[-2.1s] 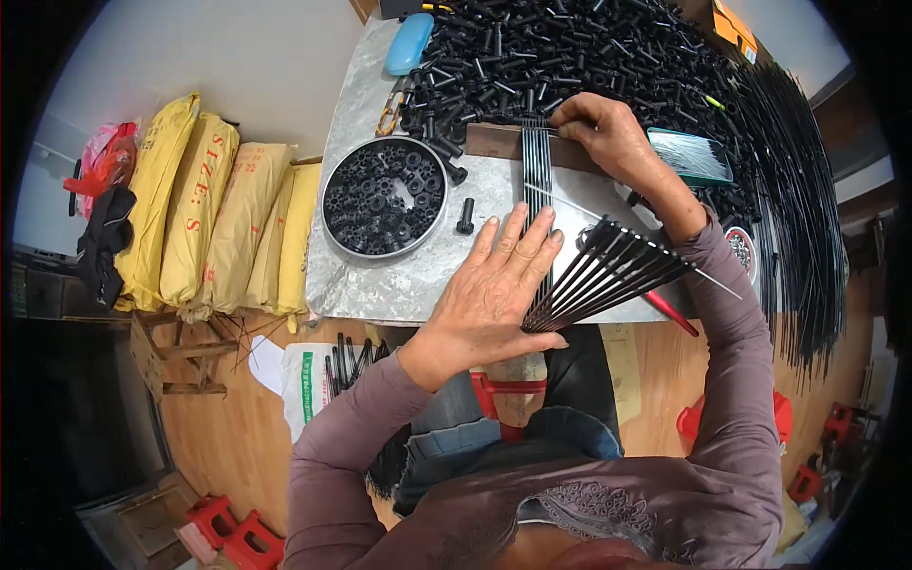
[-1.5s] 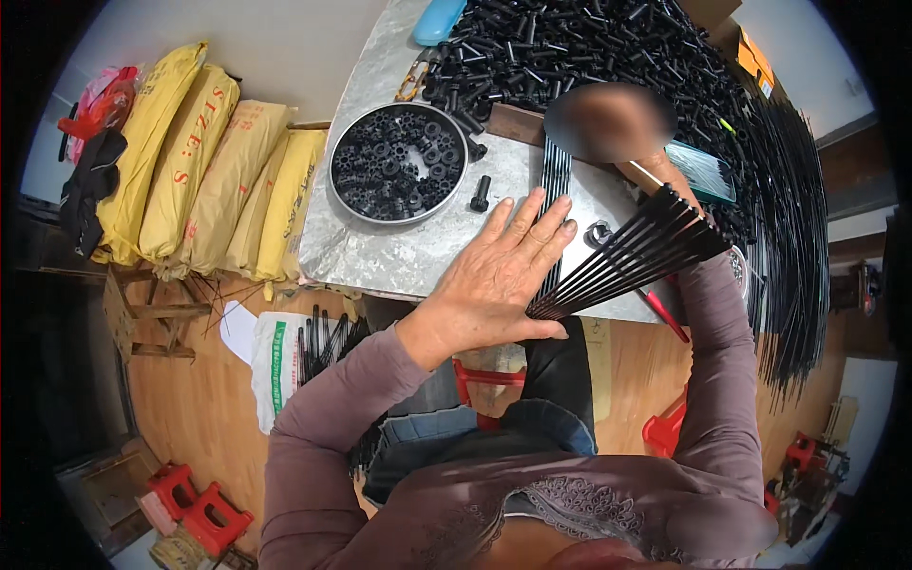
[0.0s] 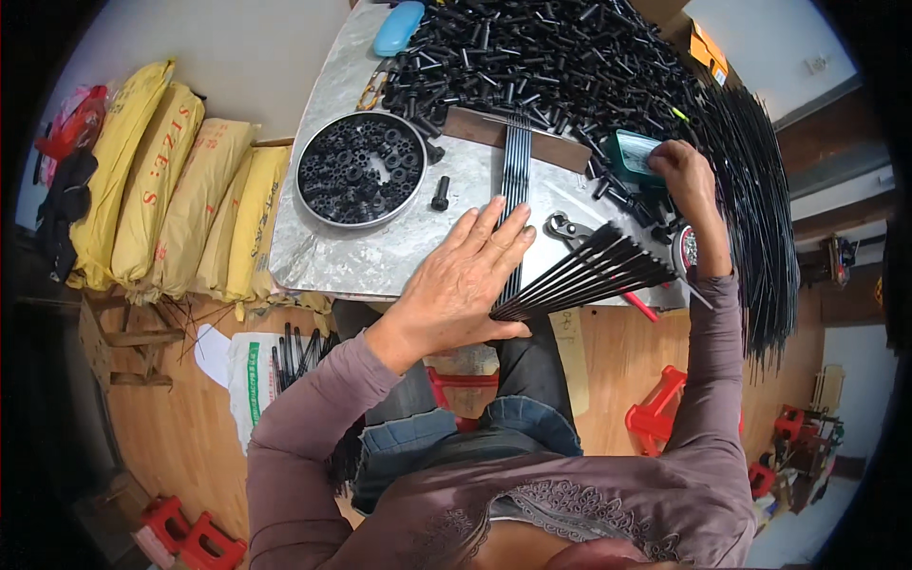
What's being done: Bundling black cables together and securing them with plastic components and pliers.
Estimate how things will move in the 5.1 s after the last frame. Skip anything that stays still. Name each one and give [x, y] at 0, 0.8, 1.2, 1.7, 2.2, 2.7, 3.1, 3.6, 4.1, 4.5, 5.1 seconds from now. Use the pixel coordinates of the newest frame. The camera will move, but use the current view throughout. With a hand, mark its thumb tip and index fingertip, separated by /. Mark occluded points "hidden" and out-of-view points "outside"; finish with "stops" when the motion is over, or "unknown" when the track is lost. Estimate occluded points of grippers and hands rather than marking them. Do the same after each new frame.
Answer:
bundle of black umbrella ribs: [510, 264] [509, 237] [508, 238] [509, 238] [511, 238] [511, 237] [378, 311] [504, 428] [463, 417] [479, 296] [483, 387]
thin silver wire: [656, 154] [496, 122] [510, 127] [509, 125] [508, 125] hidden hidden hidden hidden hidden hidden
thin silver wire: [641, 249] [561, 286] [557, 296] [568, 296] [579, 297] [575, 262] hidden hidden hidden hidden hidden
right hand: [658, 161]/[658, 155] [541, 122]/[536, 117] [534, 120]/[531, 116] [538, 120]/[532, 113] [542, 114]/[536, 97] [535, 148]/[508, 125] [484, 340]/[456, 294] [499, 445]/[500, 443] [515, 537]/[481, 514] [446, 405]/[438, 391] [490, 448]/[470, 428]

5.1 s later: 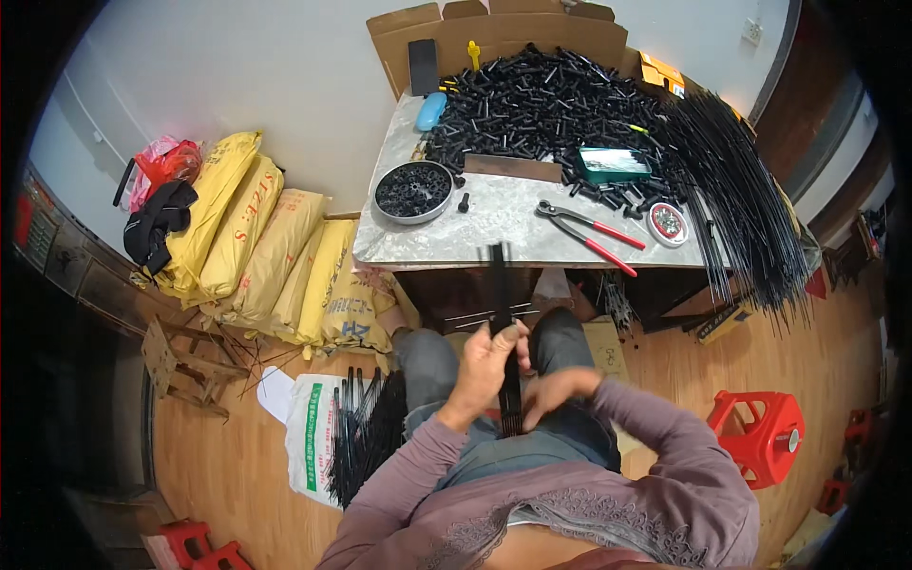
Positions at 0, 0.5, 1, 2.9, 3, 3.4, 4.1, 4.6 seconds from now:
bundle of black umbrella ribs: [506, 342] [527, 370] [530, 377] [558, 334] [559, 334] [557, 348] [520, 373] [517, 370]
small black plastic hub: hidden hidden hidden hidden hidden hidden [485, 321] [490, 339]
thin silver wire: hidden [518, 303] [526, 312] [566, 304] [566, 304] [561, 311] [535, 307] [537, 306]
thin silver wire: hidden [516, 293] [522, 303] [563, 300] [563, 299] [559, 305] [529, 298] [529, 297]
left hand: [514, 327]/[523, 330] [528, 310]/[544, 325] [531, 322]/[539, 308] [495, 118]/[493, 111] [495, 119]/[492, 112] [508, 108]/[498, 99] [485, 299]/[491, 284] [484, 313]/[482, 301]
right hand: [522, 421]/[506, 409] [644, 238]/[586, 220] [566, 306]/[568, 302] [550, 319]/[536, 321] [550, 319]/[536, 321] [550, 323]/[530, 325] [515, 334]/[499, 330] [512, 333]/[497, 335]

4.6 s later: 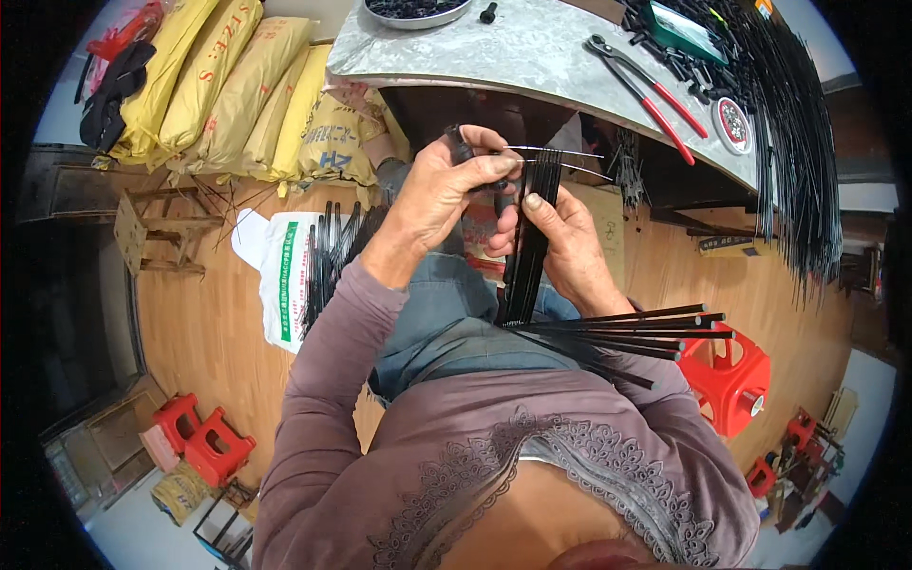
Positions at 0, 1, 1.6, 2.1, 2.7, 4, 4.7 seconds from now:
small black plastic hub: [502, 194] hidden hidden [476, 183] [494, 188] hidden [482, 216]
black plastic runner sleeve: [457, 145] [455, 147] [472, 154] [431, 149] [475, 160] [517, 184] [459, 187]
thin silver wire: [556, 150] [558, 154] [555, 154] [557, 157] [562, 155] [572, 165] [575, 157]
left hand: [500, 158]/[500, 142] [491, 154]/[482, 138] [511, 162]/[500, 152] [482, 149]/[476, 138] [497, 166]/[503, 151] [560, 198]/[538, 206] [497, 173]/[508, 167]
right hand: [534, 193]/[512, 190] [533, 199]/[518, 198] [526, 200]/[510, 197] [528, 202]/[513, 201] [535, 199]/[515, 198] [610, 182]/[595, 191] [537, 214]/[525, 208]

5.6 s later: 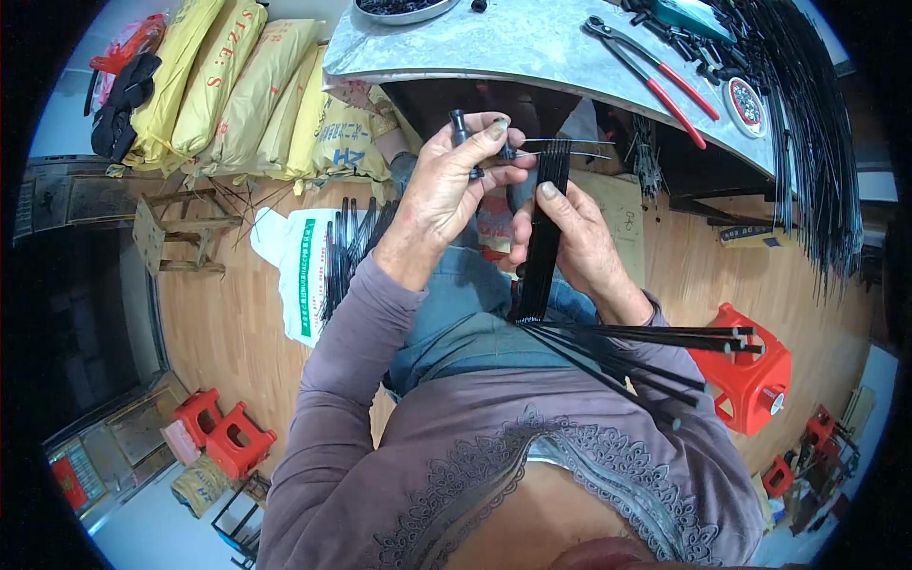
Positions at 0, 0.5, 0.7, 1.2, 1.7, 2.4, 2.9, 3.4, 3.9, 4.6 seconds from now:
small black plastic hub: [506, 150] [513, 137] [516, 135] [520, 136] [520, 145] [512, 134] [512, 137] [514, 143] [518, 146] hidden
black plastic runner sleeve: [462, 137] [463, 131] [463, 129] [462, 124] [456, 123] [462, 157] [464, 160] [471, 166] [458, 167] [515, 108]
thin silver wire: [564, 154] [563, 154] [561, 154] [562, 155] [559, 158] [563, 161] [553, 152] [539, 152] [558, 160] hidden
thin silver wire: [567, 140] [569, 142] [567, 141] [566, 143] [567, 143] [564, 148] [553, 145] [535, 147] [553, 150] [549, 144]
left hand: [500, 129]/[505, 116] [504, 128]/[509, 106] [506, 127]/[510, 105] [510, 128]/[515, 106] [507, 127]/[510, 109] [519, 161]/[514, 151] [512, 160]/[514, 149] [517, 171]/[520, 153] [483, 143]/[504, 147] [518, 99]/[532, 90]
right hand: [544, 186]/[520, 188] [536, 190]/[519, 189] [536, 190]/[518, 190] [534, 190]/[517, 189] [523, 198]/[521, 177] [518, 203]/[516, 194] [518, 200]/[504, 206] [522, 203]/[508, 221] [515, 194]/[515, 166] [516, 183]/[515, 176]

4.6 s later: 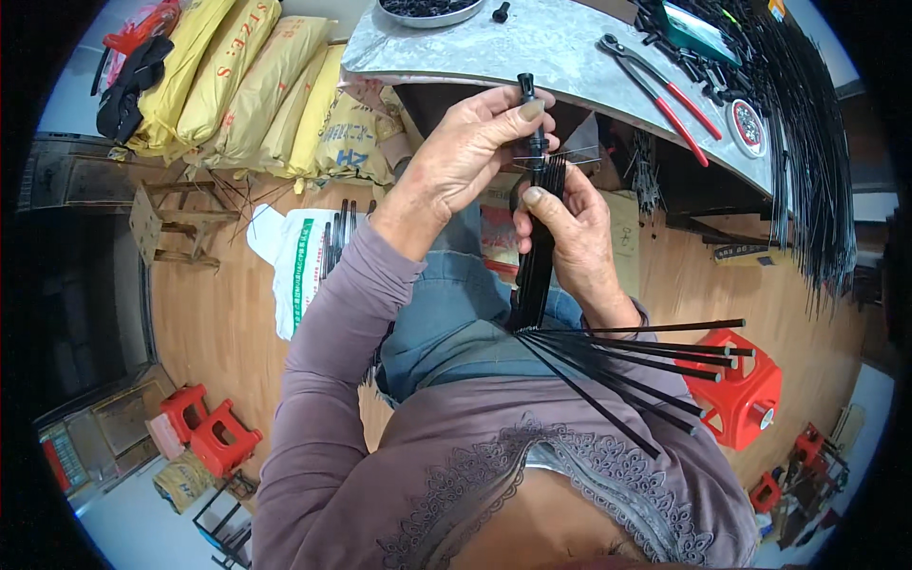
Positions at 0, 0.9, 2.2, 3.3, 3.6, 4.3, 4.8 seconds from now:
bundle of black umbrella ribs: [537, 254] [537, 257] [543, 258] [546, 265] [542, 268] [547, 269] [575, 261]
black plastic runner sleeve: [532, 117] [526, 125] [537, 134] [540, 134] [538, 131] [544, 138] [571, 126]
thin silver wire: [561, 154] [552, 156] [560, 164] [568, 168] [565, 167] [568, 172] [593, 162]
left hand: [536, 108]/[548, 102] [527, 110]/[545, 111] [543, 189]/[550, 154] [534, 183]/[546, 146] [533, 180]/[545, 143] [543, 190]/[550, 157] [557, 278]/[585, 213]
right hand: [528, 190]/[526, 183] [532, 188]/[525, 180] [543, 199]/[523, 200] [543, 201]/[551, 222] [539, 201]/[549, 221] [553, 199]/[522, 190] [560, 181]/[548, 171]

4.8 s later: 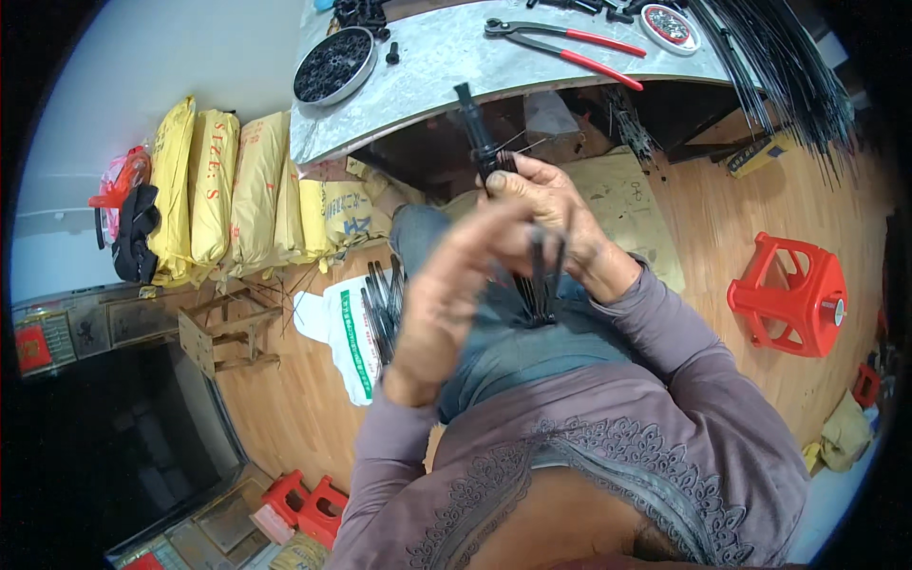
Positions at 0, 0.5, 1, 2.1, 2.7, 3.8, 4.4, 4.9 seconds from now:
bundle of black umbrella ribs: [524, 249] [460, 249] [475, 249] [463, 254] [470, 255] stops
black plastic runner sleeve: [476, 128] [419, 133] [422, 141] [406, 151] [421, 150] [413, 154] [421, 145] [425, 143]
thin silver wire: [513, 148] [463, 150] [470, 158] [449, 167] [459, 168] [456, 169] [465, 163] [467, 165]
left hand: [492, 277]/[497, 206] [443, 166]/[428, 148] [450, 179]/[426, 157] [420, 185]/[408, 163] [430, 195]/[417, 173] [432, 187]/[421, 162] [431, 178]/[441, 158] [425, 173]/[453, 155]
right hand: [489, 182]/[479, 177] [444, 188]/[441, 154] [455, 205]/[476, 207] [440, 204]/[466, 220] [446, 207]/[481, 218] [445, 210]/[475, 220] [452, 202]/[477, 211] [453, 208]/[483, 213]

